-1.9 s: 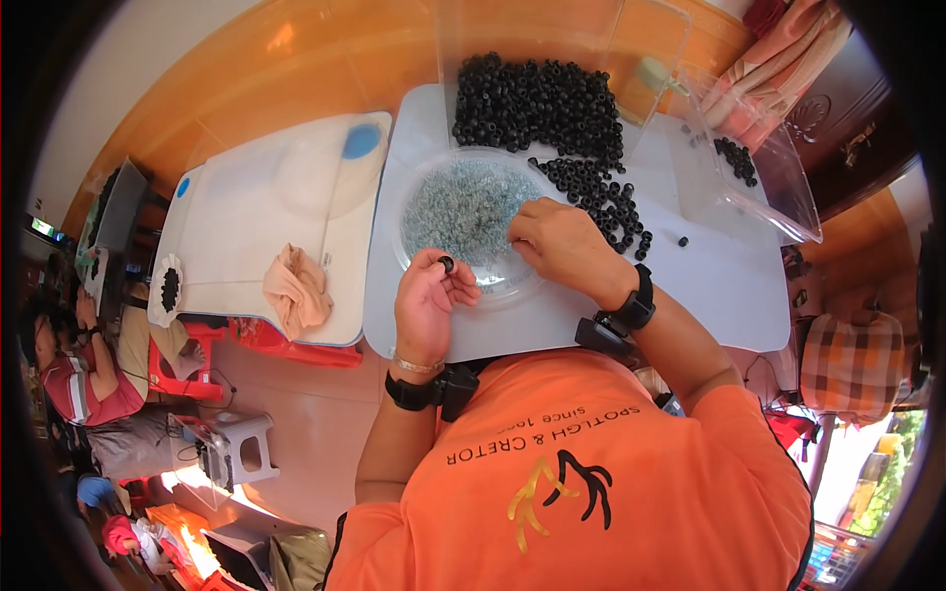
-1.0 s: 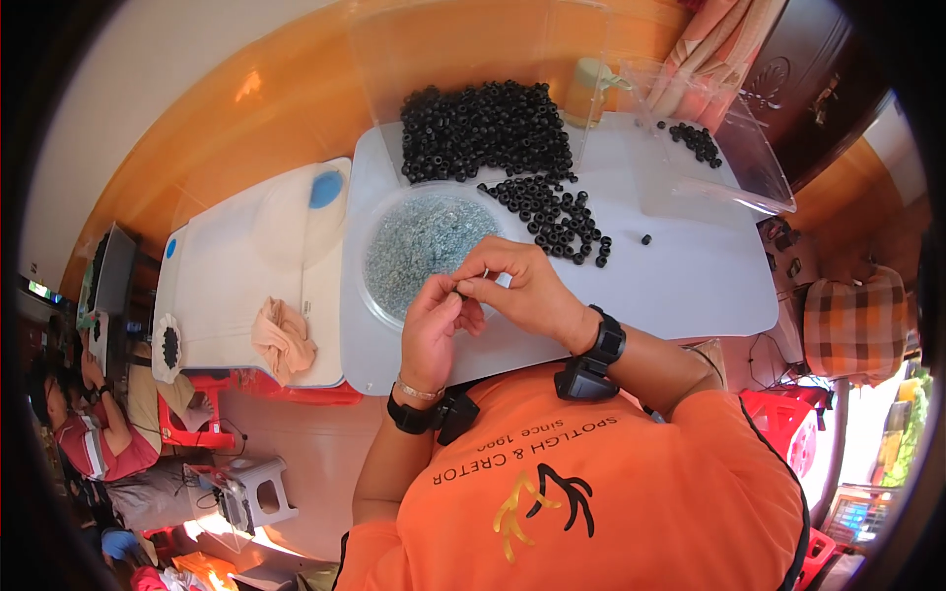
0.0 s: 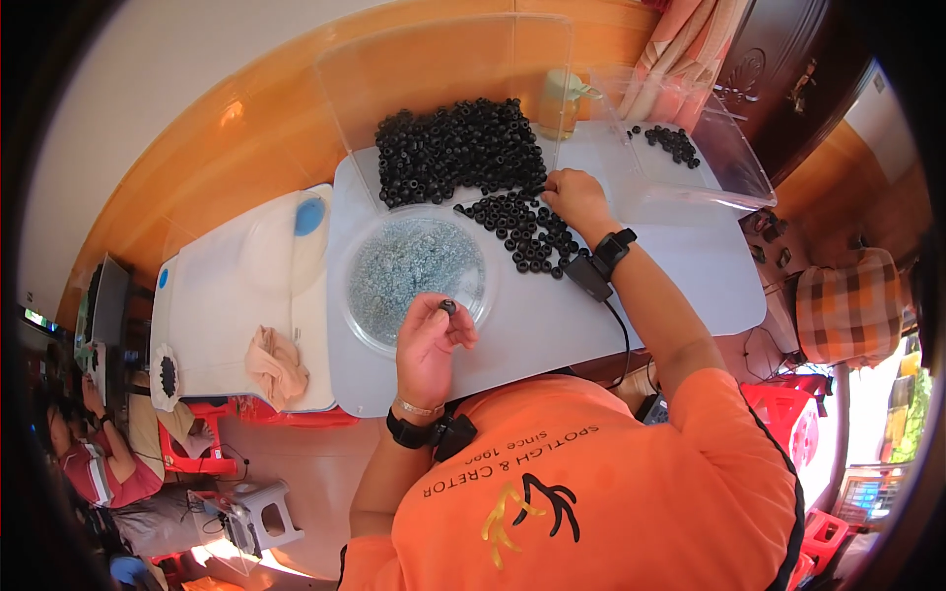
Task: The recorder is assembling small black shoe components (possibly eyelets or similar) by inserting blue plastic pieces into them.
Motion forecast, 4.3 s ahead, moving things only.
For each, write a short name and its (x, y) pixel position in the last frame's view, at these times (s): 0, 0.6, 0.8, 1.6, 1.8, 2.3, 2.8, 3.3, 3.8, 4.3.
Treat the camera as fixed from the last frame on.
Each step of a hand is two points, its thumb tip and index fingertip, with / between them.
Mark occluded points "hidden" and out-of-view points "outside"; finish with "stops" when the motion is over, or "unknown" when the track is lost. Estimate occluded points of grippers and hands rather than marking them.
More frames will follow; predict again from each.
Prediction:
black plastic ring: (448, 307) (472, 302) (470, 308) (472, 307) (472, 306) (472, 306) (476, 310) (475, 305) (482, 308) (487, 314)
small black plastic cap: hidden (481, 284) (472, 297) (473, 297) (475, 297) (474, 298) (479, 303) (476, 296) (482, 301) (487, 310)
tiny blue plastic insert: (448, 306) (472, 301) hidden hidden hidden hidden hidden hidden hidden hidden
left hand: (438, 311)/(449, 306) (461, 308)/(475, 299) (456, 312)/(470, 301) (458, 310)/(474, 303) (461, 308)/(478, 302) (459, 308)/(475, 301) (466, 313)/(480, 308) (464, 306)/(480, 300) (469, 309)/(486, 300) (470, 313)/(487, 306)
right hand: (547, 195)/(552, 190) (492, 275)/(477, 277) (479, 285)/(458, 287) (483, 288)/(465, 290) (483, 292)/(468, 288) (482, 315)/(474, 290) (491, 303)/(473, 295) (481, 317)/(475, 287) (481, 321)/(480, 290) (489, 323)/(484, 299)

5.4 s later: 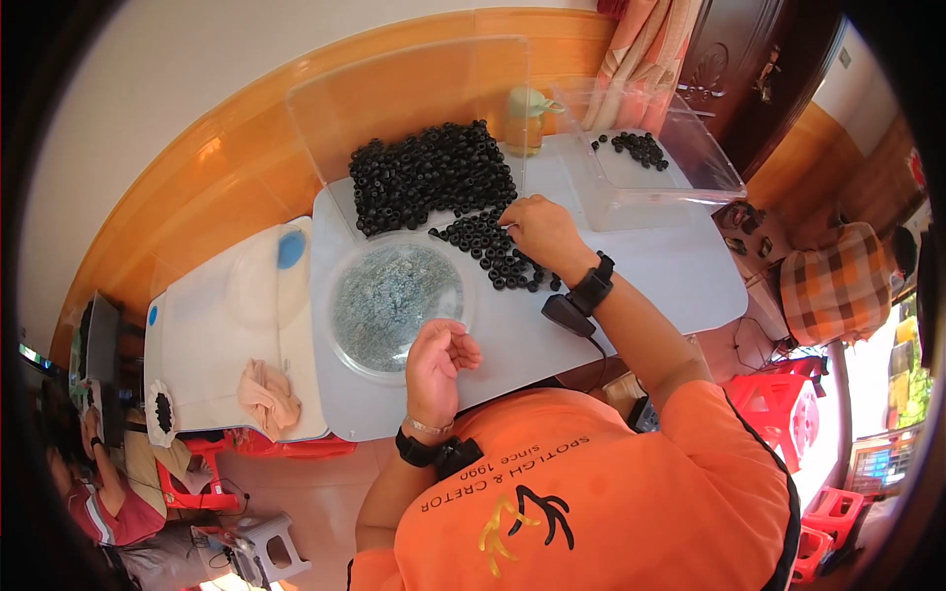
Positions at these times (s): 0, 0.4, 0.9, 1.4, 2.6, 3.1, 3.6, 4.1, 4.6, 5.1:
black plastic ring: hidden hidden (452, 321) (438, 339) (379, 349) (370, 369) (370, 371) (369, 361) (379, 344) (347, 288)
left hand: (440, 331)/(458, 329) (440, 326)/(458, 321) (437, 319)/(460, 309) (418, 336)/(440, 324) (363, 351)/(382, 344) (351, 374)/(371, 366) (354, 371)/(373, 366) (353, 368)/(374, 364) (363, 351)/(381, 344) (323, 305)/(347, 286)
right hand: (514, 228)/(507, 223) (505, 231)/(497, 214) (463, 327)/(445, 310) (450, 343)/(432, 333) (533, 400)/(511, 391) unknown

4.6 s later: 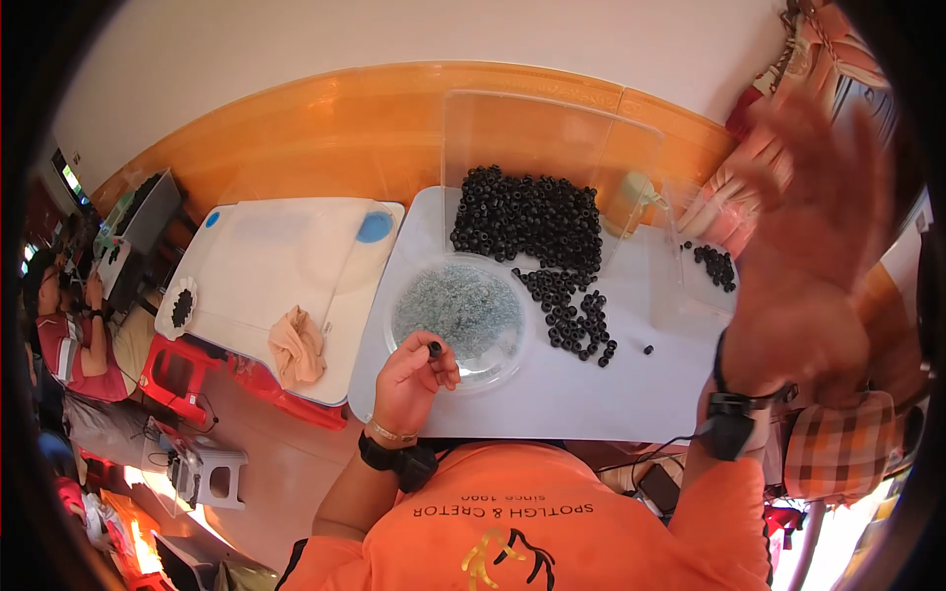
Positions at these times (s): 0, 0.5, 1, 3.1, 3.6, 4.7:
black plastic ring: (435, 349) (443, 290) (449, 345) (492, 358) (491, 361) (521, 373)
left hand: (418, 348)/(436, 349) (417, 294)/(443, 288) (437, 345)/(451, 343) (480, 350)/(505, 348) (480, 357)/(496, 361) (508, 367)/(524, 371)
right hand: (802, 242)/(810, 171) (522, 293)/(518, 291) (525, 305)/(524, 303) (504, 362)/(501, 347) (614, 323)/(612, 317) (546, 366)/(540, 357)

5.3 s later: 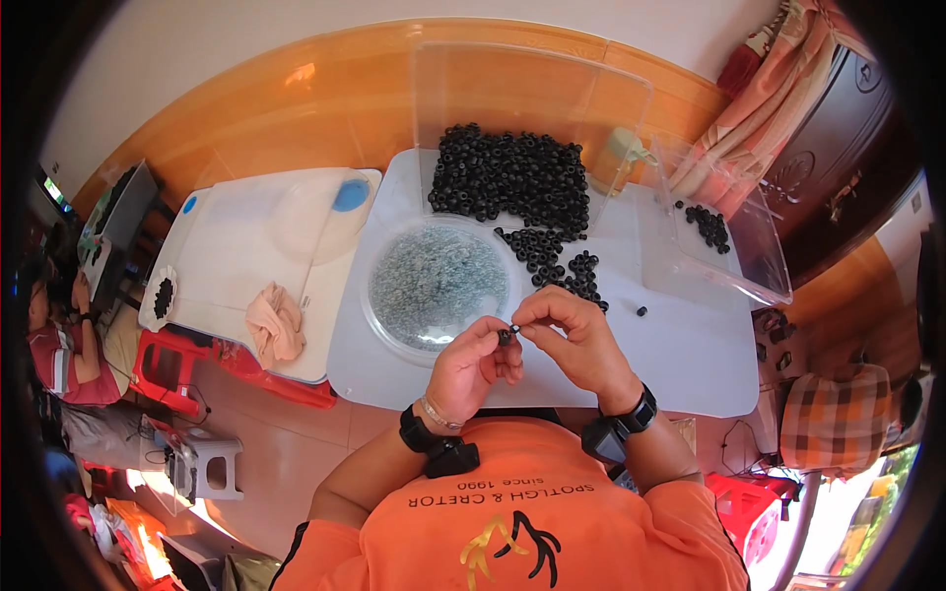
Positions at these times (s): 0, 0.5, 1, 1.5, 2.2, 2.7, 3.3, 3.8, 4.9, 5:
black plastic ring: (504, 337) (505, 339) (501, 327) (503, 330) (509, 339) (516, 342) (521, 327) hidden hidden hidden
black plastic ring: (641, 310) (641, 310) (641, 310) (641, 310) (641, 310) (641, 310) (641, 310) (641, 310) (449, 334) (439, 331)
left hand: (488, 332)/(508, 334) (491, 332)/(511, 336) (485, 327)/(504, 324) (490, 327)/(510, 326) (495, 329)/(519, 330) (502, 338)/(523, 348) (494, 330)/(514, 342) (473, 327)/(493, 336) (445, 333)/(463, 333) (439, 333)/(455, 332)
right hand: (526, 331)/(517, 323) (521, 337)/(511, 327) (504, 345)/(504, 316) (504, 343)/(504, 311) (502, 351)/(507, 316) (508, 353)/(518, 322) (521, 335)/(525, 308) (643, 291)/(642, 279) (461, 344)/(459, 330) (452, 341)/(451, 328)

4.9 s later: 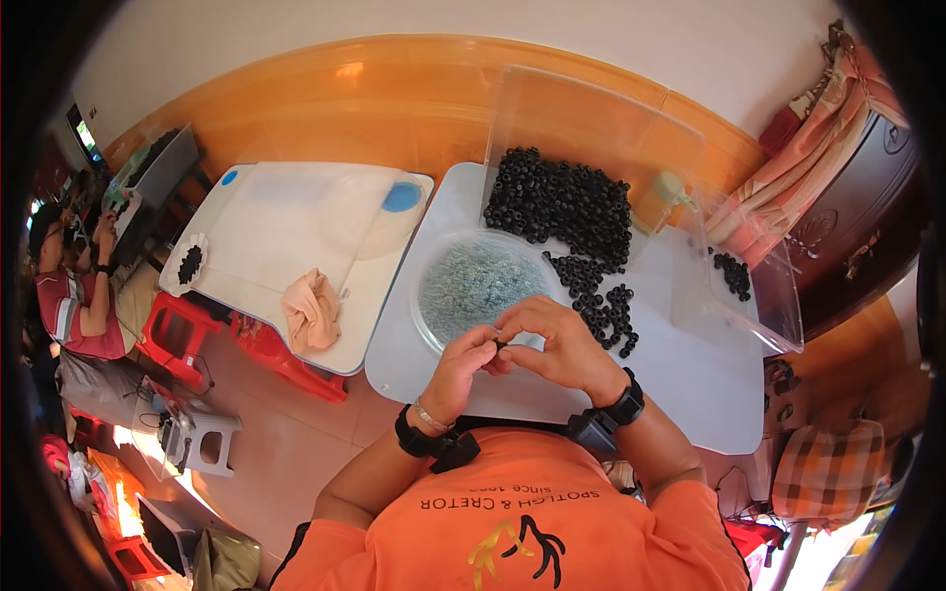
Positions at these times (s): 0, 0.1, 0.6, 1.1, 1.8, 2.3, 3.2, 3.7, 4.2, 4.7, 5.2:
black plastic ring: (498, 344) (488, 340) (476, 335) (477, 335) (468, 322) (513, 328) (534, 335) (519, 330) (529, 337) (558, 353) (557, 353)
tiny blue plastic insert: hidden hidden hidden hidden hidden (511, 323) (519, 336) (510, 330) (524, 337) (552, 353) hidden
left hand: (491, 343)/(506, 345) (485, 342)/(498, 344) (469, 331)/(482, 331) (468, 331)/(484, 334) (462, 325)/(475, 326) (504, 330)/(517, 332) (507, 334)/(524, 339) (501, 330)/(515, 332) (513, 337)/(527, 338) (546, 357)/(556, 356) (542, 358)/(553, 354)
right hand: (507, 355)/(508, 342) (499, 352)/(500, 339) (482, 347)/(474, 324) (483, 348)/(475, 324) (516, 298)/(521, 300) (519, 316)/(521, 321) (536, 366)/(539, 328) (616, 284)/(624, 287) (617, 278)/(620, 277) (580, 335)/(568, 324) (565, 345)/(552, 336)

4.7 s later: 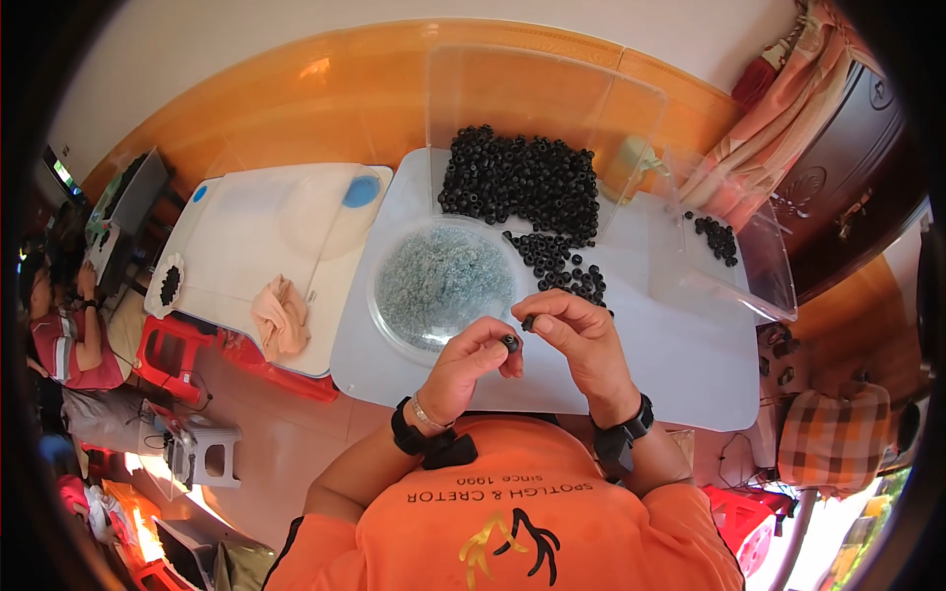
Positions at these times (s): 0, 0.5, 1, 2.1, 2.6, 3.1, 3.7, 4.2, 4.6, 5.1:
small black plastic cap: (529, 322) (513, 331) (515, 334) (511, 332) (517, 332) (521, 329) (522, 328) (519, 334) stops
right hand: (536, 321)/(522, 309) (522, 332)/(507, 324) (525, 332)/(509, 324) (516, 340)/(509, 322) (524, 335)/(515, 319) (529, 330)/(513, 322) (531, 330)/(517, 320) (526, 335)/(513, 326) (518, 341)/(512, 321) (510, 354)/(518, 321)

